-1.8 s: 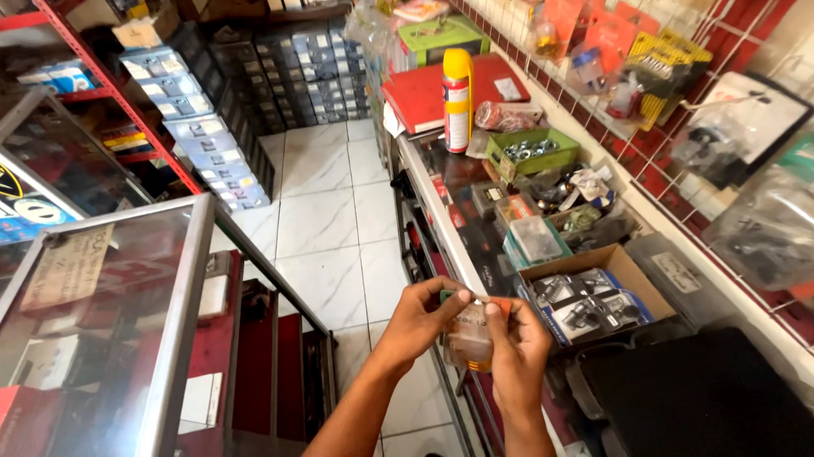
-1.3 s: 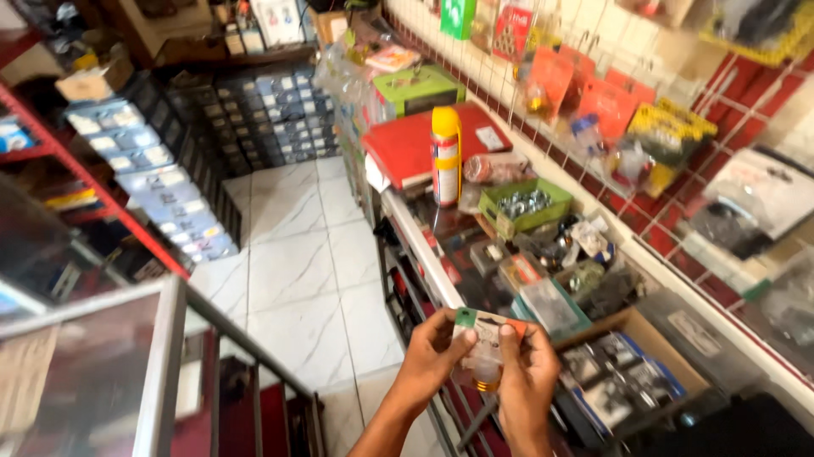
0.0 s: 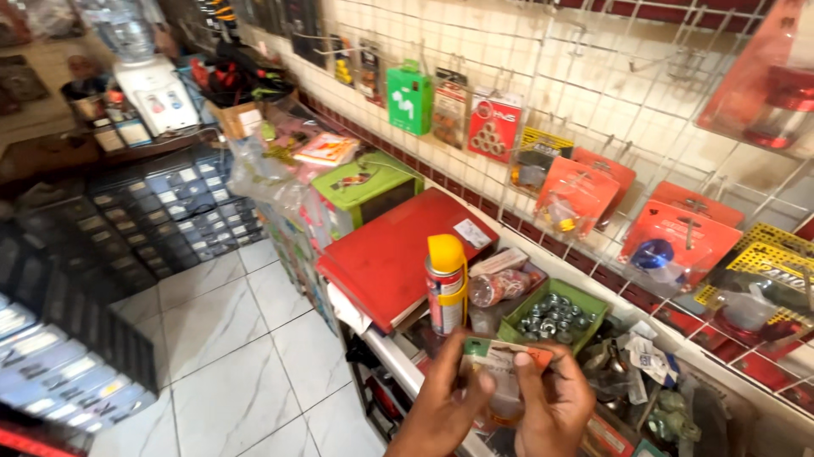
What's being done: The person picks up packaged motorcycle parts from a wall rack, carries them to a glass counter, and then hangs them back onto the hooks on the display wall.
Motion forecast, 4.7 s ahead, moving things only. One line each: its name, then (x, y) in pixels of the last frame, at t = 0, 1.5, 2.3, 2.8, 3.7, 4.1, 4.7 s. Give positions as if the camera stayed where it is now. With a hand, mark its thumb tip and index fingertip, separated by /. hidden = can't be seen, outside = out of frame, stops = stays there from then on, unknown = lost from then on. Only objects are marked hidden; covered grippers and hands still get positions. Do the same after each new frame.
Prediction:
clear fluid reservoir pack with green, white and red card: (504, 378) (601, 101) (630, 83) (648, 76) (655, 80) (637, 79) (627, 80)
left hand: (501, 378)/(491, 340) (625, 61)/(641, 56) (666, 50)/(657, 47) (667, 49)/(653, 32) (656, 63)/(676, 44) (584, 123)/(616, 73) (546, 175)/(574, 117)
right hand: (524, 357)/(526, 352) (653, 71)/(651, 73) (602, 93)/(625, 48) (624, 89)/(640, 62) (623, 136)/(642, 88) (614, 141)/(638, 89) (567, 191)/(592, 142)

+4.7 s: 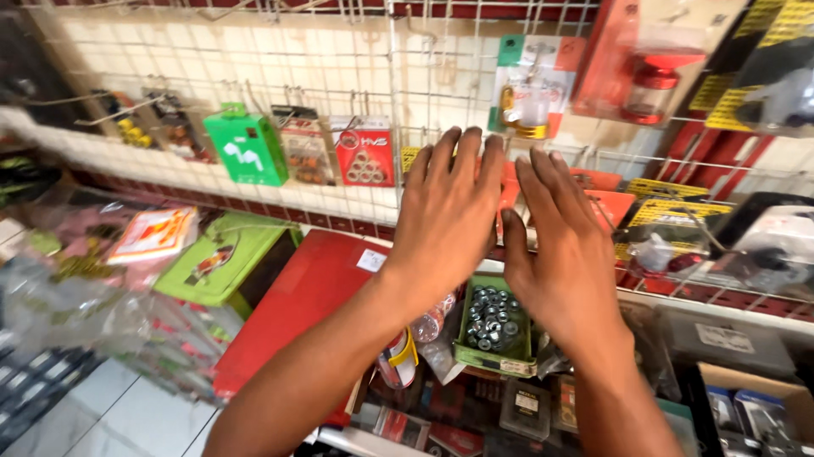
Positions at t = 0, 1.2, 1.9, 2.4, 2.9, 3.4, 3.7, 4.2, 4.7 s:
left hand: (480, 205)/(492, 139) outside outside unknown
right hand: (515, 218)/(524, 161) outside outside unknown

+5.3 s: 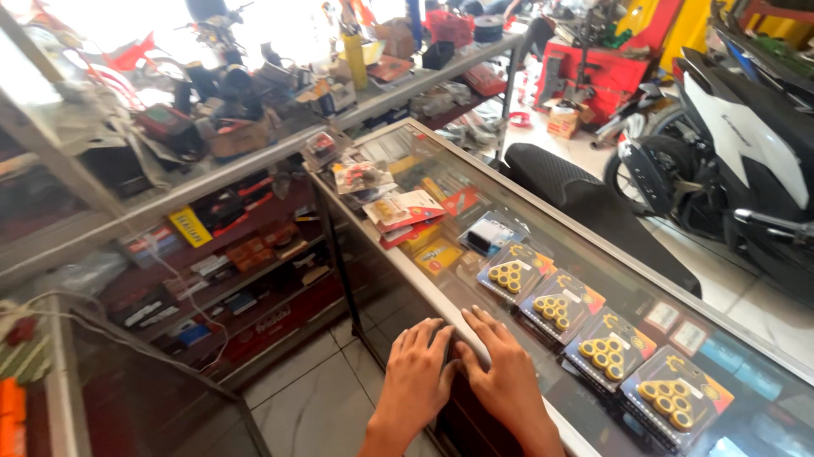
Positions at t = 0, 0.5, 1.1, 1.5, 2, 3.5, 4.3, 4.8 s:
blue KNZ blister pack: (492, 234) (492, 234) (492, 234) (485, 231) (473, 221) (556, 349) outside outside
left hand: (453, 365)/(449, 328) (467, 292)/(470, 264) (463, 228)/(448, 210) (475, 224)/(461, 223) (470, 224)/(462, 217) (562, 327)/(566, 320) outside unknown
right hand: (462, 348)/(465, 312) (472, 307)/(483, 276) (460, 245)/(489, 228) (455, 248)/(483, 227) (452, 240)/(473, 222) (565, 387)/(575, 379) outside unknown

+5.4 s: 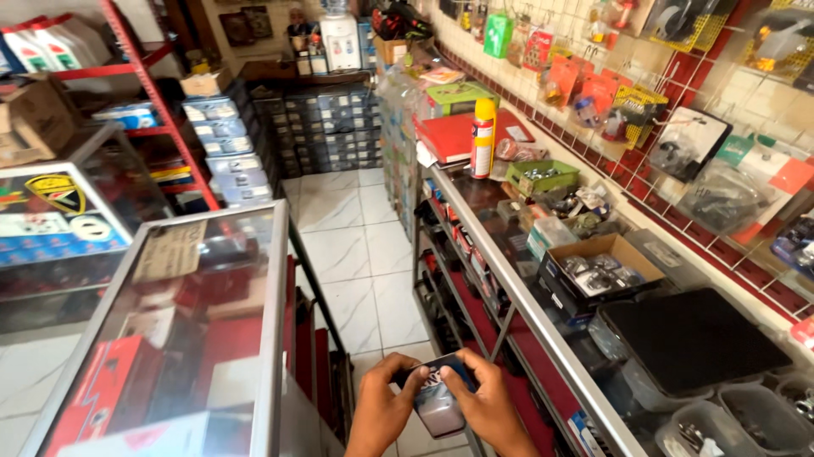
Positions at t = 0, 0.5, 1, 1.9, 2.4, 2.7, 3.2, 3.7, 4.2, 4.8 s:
blue KNZ blister pack: (436, 396) (413, 333) (412, 248) (452, 176) (437, 146) (444, 148) (465, 108) (495, 34) outside outside
left hand: (425, 370)/(419, 375) (408, 303)/(405, 317) (407, 228)/(405, 234) (432, 189)/(439, 186) (422, 166)/(427, 161) (428, 170)/(434, 167) (442, 107)/(463, 98) (494, 15)/(502, 18) outside outside
right hand: (442, 371)/(442, 374) (418, 313)/(422, 318) (417, 240)/(419, 241) (470, 161)/(468, 161) (450, 130)/(454, 126) (455, 126)/(460, 123) (488, 109)/(495, 105) (517, 25)/(524, 19) outside outside

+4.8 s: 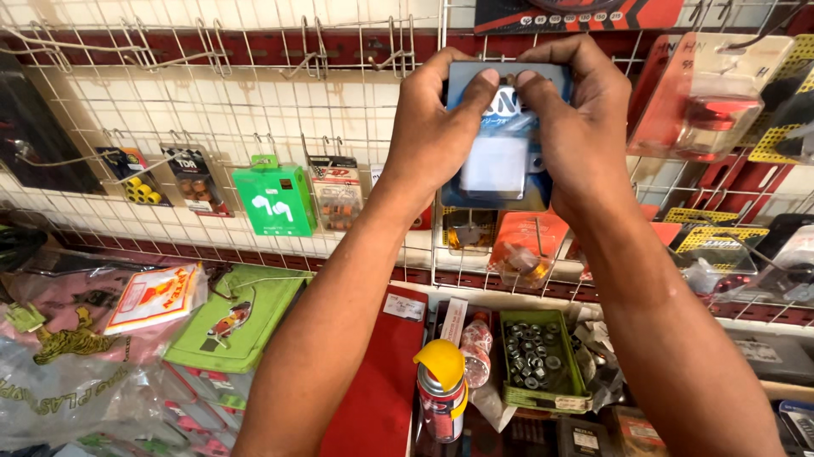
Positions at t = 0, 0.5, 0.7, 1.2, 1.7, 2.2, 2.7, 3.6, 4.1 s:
blue KNZ blister pack: (504, 136) (491, 137) (485, 129) (487, 125) (493, 120) (494, 120) (489, 121) (478, 125) (462, 125)
left hand: (495, 75)/(495, 80) (485, 90)/(473, 83) (480, 95)/(466, 88) (465, 108)/(462, 68) (469, 107)/(487, 82) (479, 93)/(486, 81) (456, 130)/(470, 96) (456, 157)/(460, 125) (499, 223)/(496, 178)
right hand: (521, 78)/(525, 65) (507, 92)/(512, 80) (501, 104)/(510, 78) (499, 139)/(498, 101) (493, 160)/(485, 125) (494, 158)/(484, 136) (490, 168)/(484, 135) (490, 184)/(479, 124) (514, 252)/(524, 186)

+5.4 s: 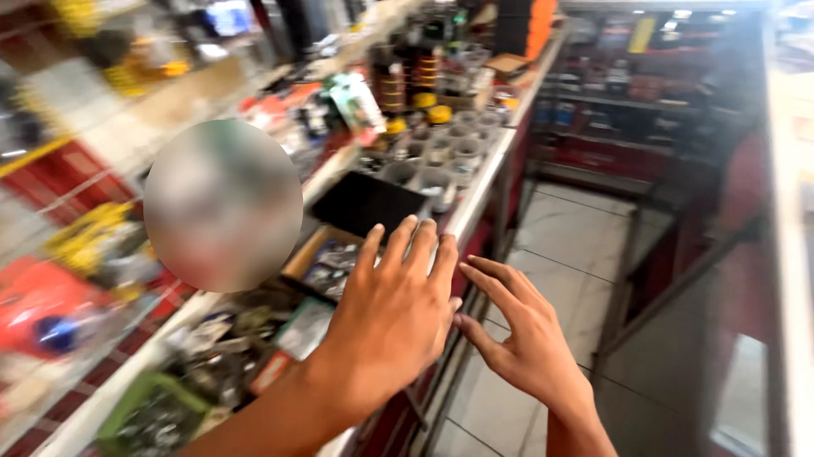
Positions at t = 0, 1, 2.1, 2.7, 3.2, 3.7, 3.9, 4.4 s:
left hand: (454, 301)/(447, 237) (599, 238)/(599, 206) (622, 167)/(627, 151) (681, 130)/(685, 118) (691, 119)/(700, 109) (703, 76)/(714, 69) (713, 73)/(725, 68) (802, 59)/outside
right hand: (457, 321)/(465, 264) (614, 246)/(635, 222) (630, 165)/(649, 150) (699, 124)/(717, 113) (709, 108)/(726, 101) (717, 66)/(737, 62) (723, 67)/(744, 64) (800, 69)/outside

